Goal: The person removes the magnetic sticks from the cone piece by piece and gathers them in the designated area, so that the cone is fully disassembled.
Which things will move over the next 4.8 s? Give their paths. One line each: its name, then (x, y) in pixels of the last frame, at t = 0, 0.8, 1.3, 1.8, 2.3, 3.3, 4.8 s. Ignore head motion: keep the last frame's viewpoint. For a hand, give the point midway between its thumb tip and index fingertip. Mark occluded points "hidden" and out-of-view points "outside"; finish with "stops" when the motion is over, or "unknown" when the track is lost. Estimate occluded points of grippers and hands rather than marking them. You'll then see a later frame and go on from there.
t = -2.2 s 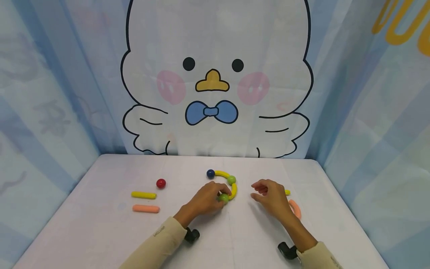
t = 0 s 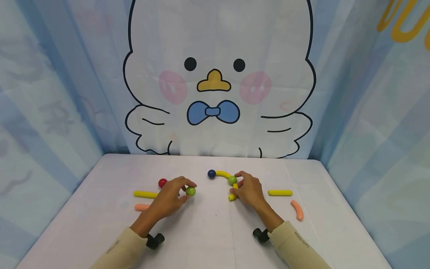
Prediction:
green magnetic ball: (191, 191) (154, 182) (146, 179) stops
curved yellow magnetic stick: (234, 192) (235, 192) (235, 192) (235, 192) (235, 192) (233, 194) (247, 201)
left hand: (195, 192) (158, 182) (151, 180) (153, 180) (154, 176) (220, 183) (228, 184)
right hand: (233, 183) (234, 183) (234, 183) (234, 182) (233, 183) (233, 189) (246, 195)

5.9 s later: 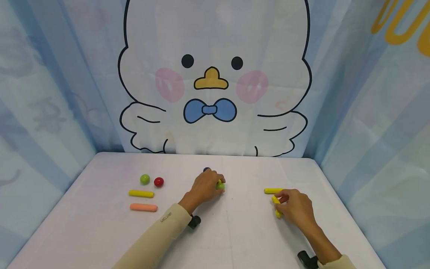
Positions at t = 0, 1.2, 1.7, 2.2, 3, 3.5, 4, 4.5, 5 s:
green magnetic ball: (220, 187) (217, 188) (216, 189) (217, 192) (207, 193) (186, 186) (161, 180) (133, 174) (130, 180)
dark blue magnetic ball: (207, 170) (220, 170) (221, 172) stops
left hand: (225, 186) (221, 188) (221, 189) (221, 191) (211, 193) (190, 187) (166, 181) (138, 174) (135, 179)
right hand: (276, 201) (249, 187) (230, 179) (225, 175) stops

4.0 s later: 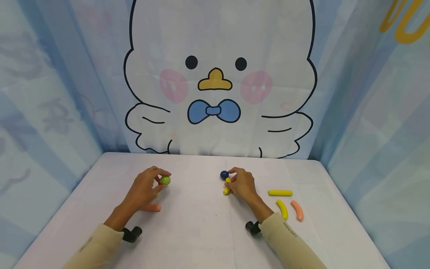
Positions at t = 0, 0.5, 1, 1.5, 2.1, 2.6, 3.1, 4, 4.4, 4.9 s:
green magnetic ball: (165, 180) (137, 174) (135, 180) stops
curved yellow magnetic stick: (228, 186) (228, 186) (229, 186) (229, 186) (228, 188) (228, 191) (226, 195) (248, 202) (266, 206) (272, 210)
dark blue magnetic ball: (224, 175) (224, 175) (224, 175) (224, 175) (219, 179) (216, 184) (213, 188) stops
left hand: (169, 181) (143, 174) (139, 179) (141, 176) (181, 173) (209, 183) (216, 189) stops
right hand: (228, 177) (228, 178) (228, 178) (228, 177) (226, 181) (226, 188) (223, 192) (245, 199) (264, 202) (269, 205)

